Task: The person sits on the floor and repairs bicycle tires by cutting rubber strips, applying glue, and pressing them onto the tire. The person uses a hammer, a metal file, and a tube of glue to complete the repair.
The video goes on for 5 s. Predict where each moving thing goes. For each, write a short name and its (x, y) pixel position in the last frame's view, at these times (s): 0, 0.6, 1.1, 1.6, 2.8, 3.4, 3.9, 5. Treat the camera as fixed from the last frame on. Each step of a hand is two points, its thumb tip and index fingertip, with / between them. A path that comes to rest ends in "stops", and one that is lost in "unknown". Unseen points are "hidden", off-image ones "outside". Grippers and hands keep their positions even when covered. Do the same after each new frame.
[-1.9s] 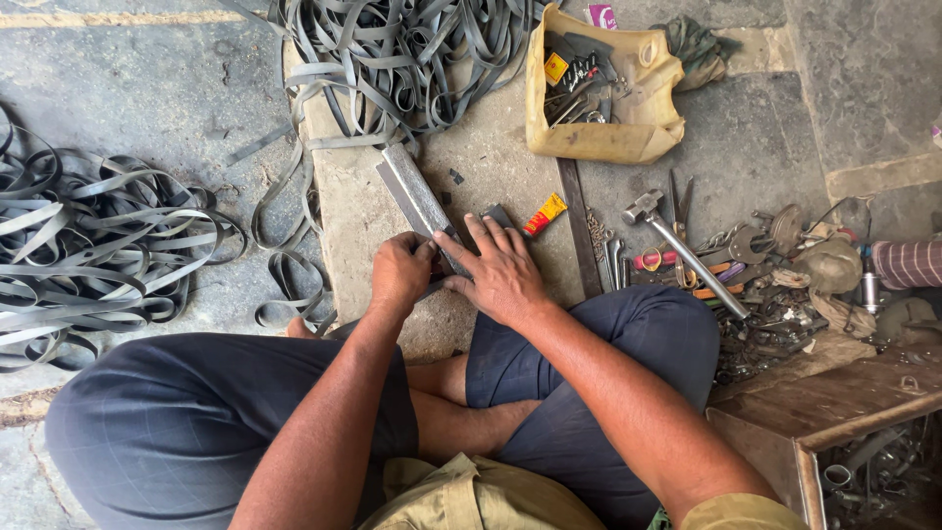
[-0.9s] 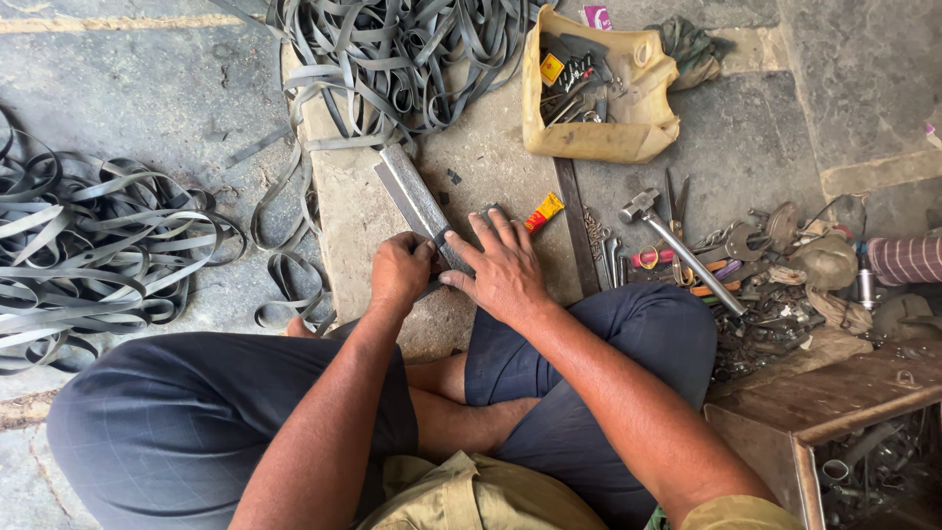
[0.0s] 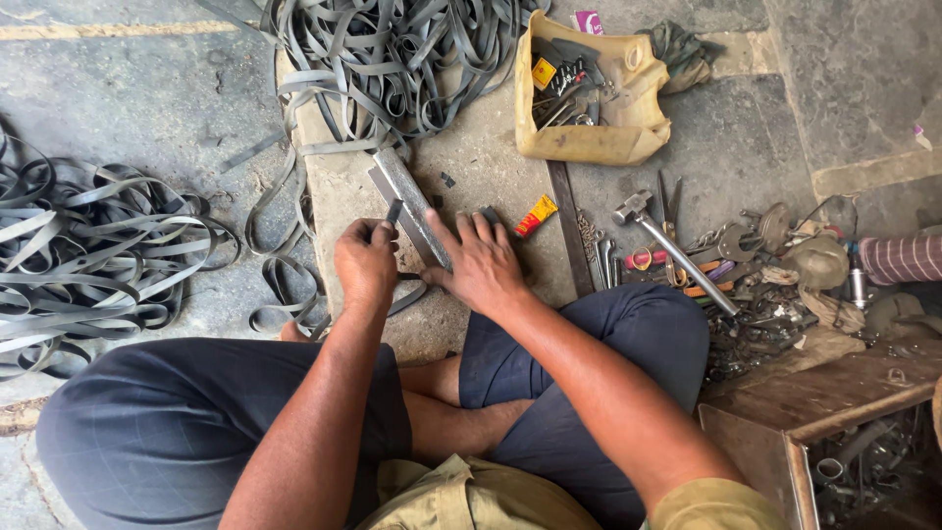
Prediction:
grey rubber strip: (393, 215) (372, 203) (374, 188) (381, 184) (387, 184) (379, 184) (363, 187) (378, 180)
left hand: (386, 222)/(391, 230) (366, 210)/(374, 219) (367, 197)/(377, 206) (377, 196)/(386, 205) (380, 196)/(388, 206) (374, 196)/(383, 205) (359, 197)/(369, 206) (373, 191)/(383, 199)
right hand: (424, 276)/(432, 206) (410, 266)/(426, 193) (430, 259)/(430, 209) (470, 284)/(452, 240) (509, 285)/(453, 251) (503, 274)/(447, 237) (458, 206)/(413, 175) (521, 252)/(550, 265)

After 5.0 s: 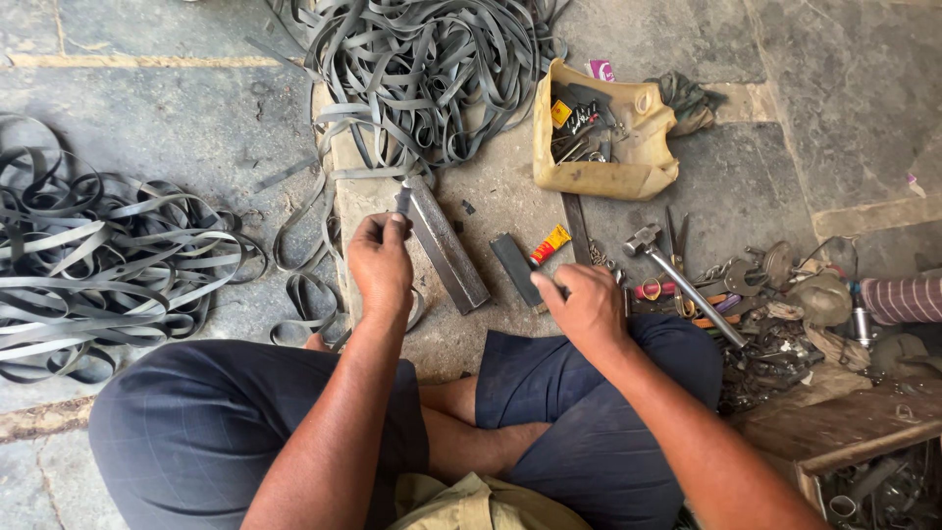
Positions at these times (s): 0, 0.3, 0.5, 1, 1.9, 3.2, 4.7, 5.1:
grey rubber strip: (402, 205) (315, 184) (354, 185) (384, 187) (352, 175) (471, 246) (459, 259) (458, 266)
left hand: (396, 215)/(405, 223) (312, 200)/(321, 205) (349, 198)/(356, 203) (374, 197)/(383, 200) (346, 190)/(357, 195) (459, 253)/(457, 245) (435, 266)/(444, 253) (437, 268)/(449, 258)
right hand: (535, 278)/(563, 291) (471, 267)/(492, 282) (455, 275)/(439, 248) (407, 320)/(404, 286) (417, 308)/(401, 293) (471, 257)/(467, 239) (480, 265)/(481, 258) (469, 272)/(476, 262)

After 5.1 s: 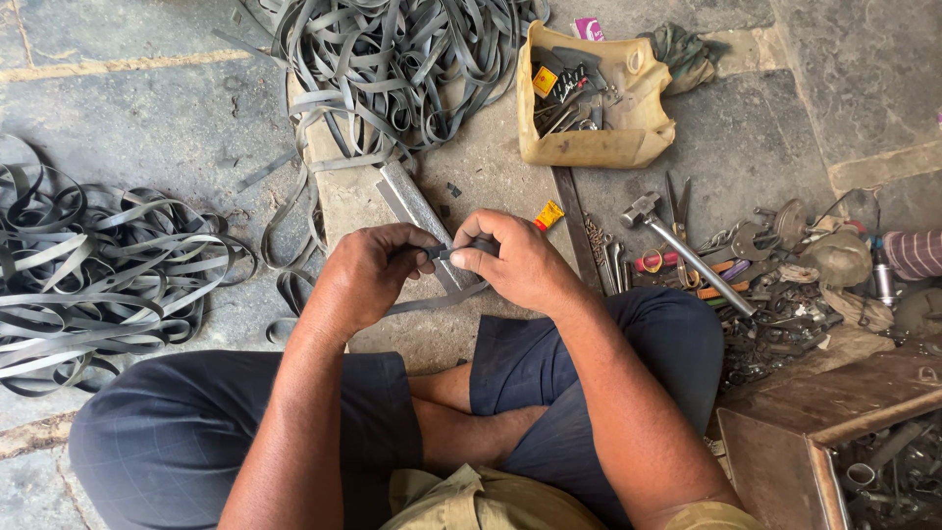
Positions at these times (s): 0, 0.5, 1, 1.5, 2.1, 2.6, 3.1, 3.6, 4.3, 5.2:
grey rubber strip: (443, 253) (442, 256) (441, 256) (442, 255) (454, 287) (460, 179) (481, 189) (476, 188) (479, 185) (428, 223)
steel hammer: (686, 252) (686, 252) (686, 252) (686, 252) (686, 252) (686, 252) (686, 252) (686, 252) (681, 237) (489, 224)
left hand: (421, 257)/(433, 245) (421, 262)/(435, 246) (420, 263)/(434, 248) (422, 265)/(434, 248) (448, 282)/(444, 284) (424, 230)/(425, 236) (423, 236)/(399, 242) (417, 233)/(393, 235) (427, 250)/(422, 256) (420, 229)/(420, 242)
right hand: (455, 259)/(462, 247) (451, 257)/(454, 248) (448, 257)/(454, 248) (449, 257)/(457, 247) (462, 280)/(470, 271) (510, 180)/(514, 139) unknown

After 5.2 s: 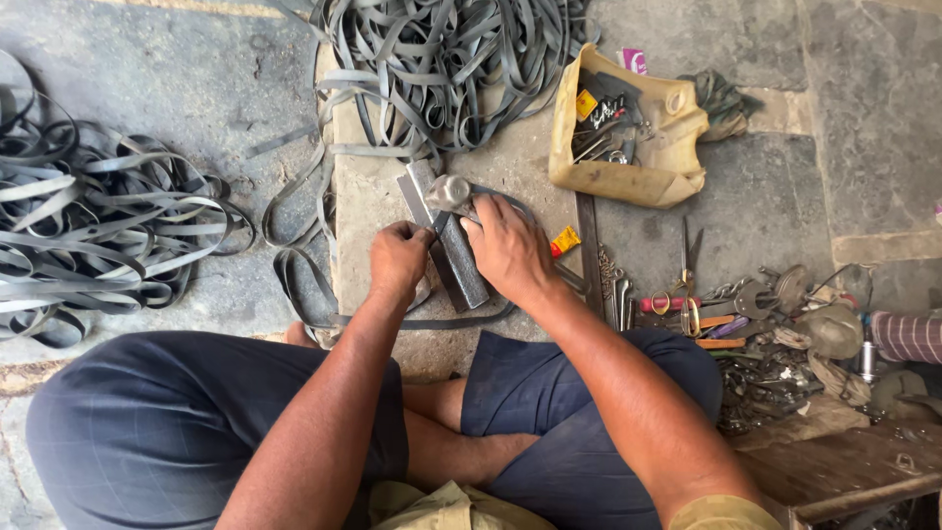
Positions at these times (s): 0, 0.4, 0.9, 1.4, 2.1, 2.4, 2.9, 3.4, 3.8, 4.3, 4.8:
grey rubber strip: (439, 225) (442, 227) (444, 227) (445, 225) (443, 228) (439, 236) (442, 236) (447, 229) (446, 225) (448, 205) (526, 290)
steel hammer: (508, 241) (514, 245) (514, 248) (513, 252) (514, 258) (509, 264) (515, 264) (516, 258) (518, 253) (590, 251) (677, 288)
left hand: (430, 229)/(427, 242) (432, 231)/(427, 244) (436, 230)/(430, 239) (435, 233)/(430, 244) (434, 235)/(429, 245) (436, 232)/(427, 242) (438, 232)/(431, 235) (437, 232)/(431, 238) (436, 234)/(429, 239) (430, 228)/(422, 238) (467, 246)/(469, 244)
right hand: (467, 223)/(480, 210) (473, 233)/(485, 216) (474, 229)/(486, 218) (475, 226)/(486, 220) (480, 237)/(491, 230) (476, 243)/(487, 237) (477, 244)/(489, 242) (480, 233)/(489, 222) (483, 227)/(493, 220) (553, 237)/(560, 229) (641, 271)/(642, 265)

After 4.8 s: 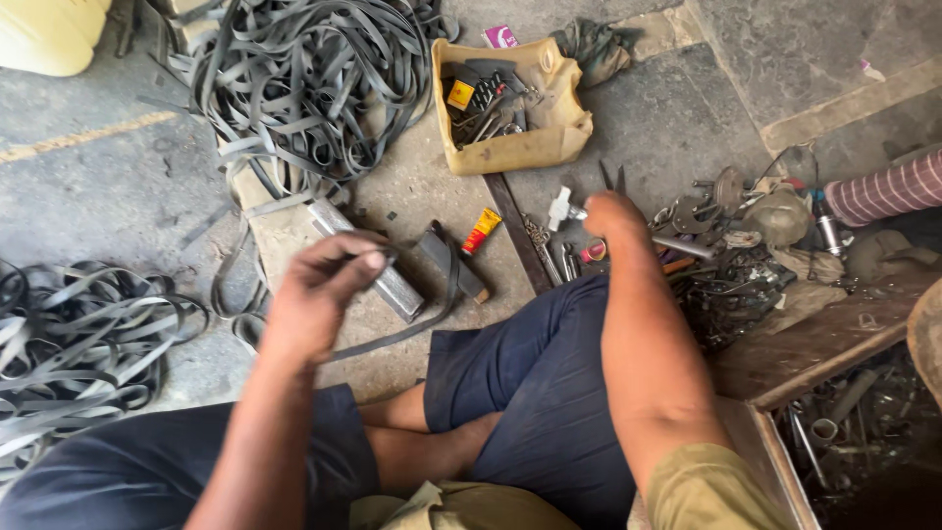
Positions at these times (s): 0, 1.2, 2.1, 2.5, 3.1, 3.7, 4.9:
grey rubber strip: (446, 280) outside hidden hidden hidden hidden hidden
steel hammer: (629, 228) (600, 193) (617, 226) (615, 226) (602, 224) stops
long grey rubber strip: hidden hidden hidden (269, 152) (361, 238) (372, 361) (424, 313)
left hand: (375, 259)/(378, 256) outside (292, 178)/(301, 163) (294, 167)/(299, 162) (371, 336)/(365, 335) outside (16, 497)/outside
right hand: (593, 223)/(593, 218) (565, 194)/(570, 193) (549, 210)/(559, 202) (542, 209)/(553, 201) (481, 226)/(481, 191) (443, 253)/(450, 247) (729, 172)/(731, 171)

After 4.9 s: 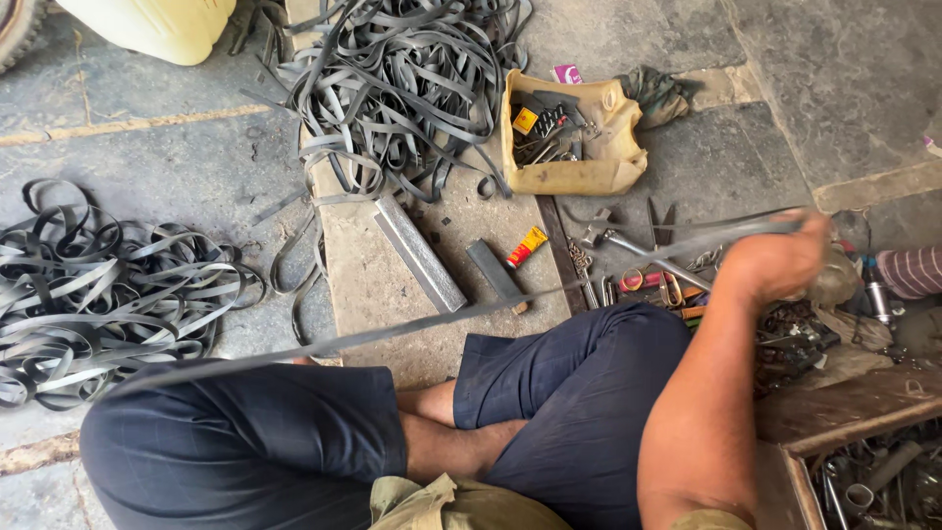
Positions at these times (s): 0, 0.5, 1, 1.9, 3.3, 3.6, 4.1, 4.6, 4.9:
long grey rubber strip: (464, 314) (459, 329) (431, 257) (367, 269) (435, 309) (401, 277) (402, 282) (403, 284) (432, 310)
left hand: (82, 419)/(60, 391) (263, 232)/(210, 156) (421, 284)/(391, 215) (166, 223)/(164, 230) (414, 325)/(415, 326) (294, 293)/(301, 286) (317, 292)/(322, 289) (330, 295)/(335, 296) (396, 324)/(407, 318)
right hand: (777, 225)/(779, 224) (670, 230)/(680, 209) (430, 249)/(423, 256) (497, 282)/(499, 296) (443, 311)/(453, 310) (495, 284)/(501, 286) (481, 289)/(487, 292) (469, 294)/(477, 296) (442, 317)/(452, 315)

